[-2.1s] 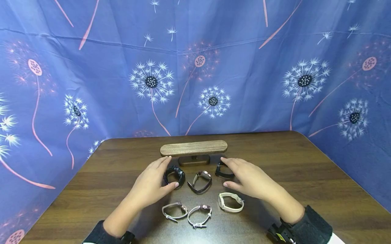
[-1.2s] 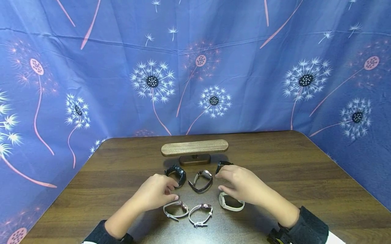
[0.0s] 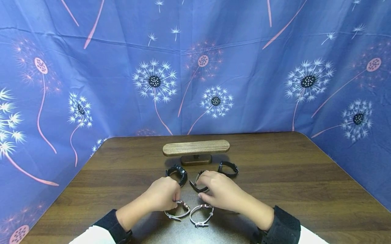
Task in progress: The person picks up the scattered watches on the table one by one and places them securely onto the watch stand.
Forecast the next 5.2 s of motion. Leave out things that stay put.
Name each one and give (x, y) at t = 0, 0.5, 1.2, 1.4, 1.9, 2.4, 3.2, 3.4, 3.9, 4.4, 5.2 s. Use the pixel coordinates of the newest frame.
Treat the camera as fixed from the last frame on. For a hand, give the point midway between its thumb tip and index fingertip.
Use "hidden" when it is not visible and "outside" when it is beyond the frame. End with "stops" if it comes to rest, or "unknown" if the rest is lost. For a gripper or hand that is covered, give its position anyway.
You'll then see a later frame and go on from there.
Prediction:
white watch with rose-gold case: (178, 209) (180, 204) (190, 168) (193, 166) (202, 159) (204, 164) (203, 162) (204, 163) (205, 164) (209, 164) (238, 149)
left hand: (177, 206) (178, 198) (184, 166) (187, 163) (198, 163) (206, 177) (204, 172) (206, 172) (207, 173) (208, 174) (177, 157)
right hand: (201, 192) (202, 190) (203, 168) (204, 169) (211, 158) (210, 158) (208, 162) (207, 166) (207, 167) (212, 165) (242, 148)

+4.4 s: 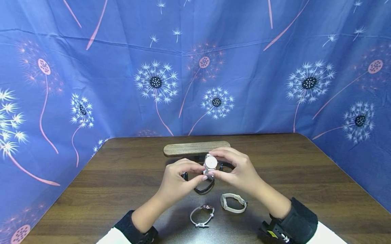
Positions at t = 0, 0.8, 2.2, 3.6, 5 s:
white watch with rose-gold case: (210, 165) (239, 150) (229, 147) (223, 147) (206, 148)
left hand: (209, 175) (178, 158) (173, 151) stops
right hand: (213, 166) (243, 149) (232, 147) (227, 148) (210, 150)

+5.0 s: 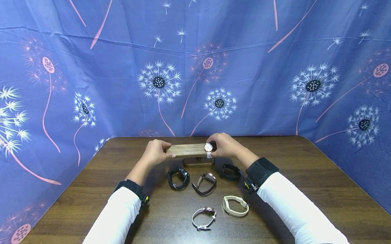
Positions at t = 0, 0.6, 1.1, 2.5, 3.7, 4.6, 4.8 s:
left hand: (176, 151) (176, 151) (176, 151) (176, 151) (177, 164) (189, 181) (190, 181)
right hand: (212, 151) (211, 151) (209, 151) (222, 149) (237, 174) (235, 180) (235, 180)

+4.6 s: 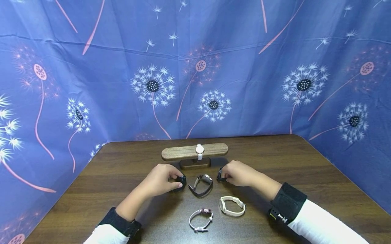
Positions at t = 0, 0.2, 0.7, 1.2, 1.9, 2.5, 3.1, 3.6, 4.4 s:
black watch with round dark dial: (223, 174) (222, 176) (221, 170) (213, 163) (209, 161) (205, 160) (200, 156) (198, 155) (182, 150)
left hand: (185, 183) (185, 183) (188, 180) (195, 167) (210, 158) (212, 162) (208, 157) (205, 155) (189, 150)
right hand: (230, 180) (231, 180) (228, 174) (220, 167) (213, 164) (214, 165) (213, 167) (215, 165) (227, 156)

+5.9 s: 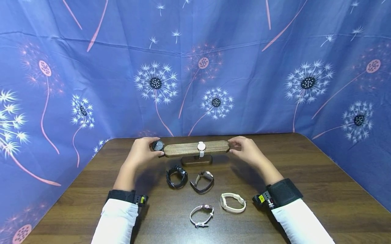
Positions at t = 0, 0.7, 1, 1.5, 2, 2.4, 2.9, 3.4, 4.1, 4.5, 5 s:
black watch with round dark dial: (158, 146) (167, 150) (169, 150) (172, 150) (172, 150) (175, 150) (180, 150) (185, 149) (190, 149) stops
left hand: (164, 146) (174, 151) (175, 151) (179, 150) (174, 151) (176, 152) (182, 151) (186, 151) (191, 150) stops

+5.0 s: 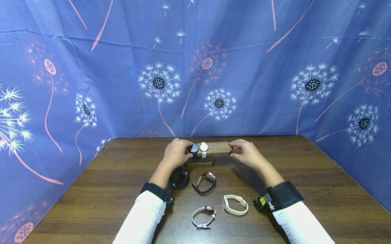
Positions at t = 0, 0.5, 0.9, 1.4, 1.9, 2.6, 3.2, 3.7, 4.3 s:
cream watch: (235, 205) (235, 205) (235, 205) (235, 205) (235, 205) (235, 205) (224, 185) (221, 163) (221, 163)
left hand: (196, 150) (196, 150) (195, 150) (193, 152) (196, 155) (198, 157) (209, 161) (222, 159) (224, 162)
right hand: (235, 151) (235, 150) (234, 150) (233, 163) (236, 184) (235, 200) (225, 179) (228, 155) (228, 154)

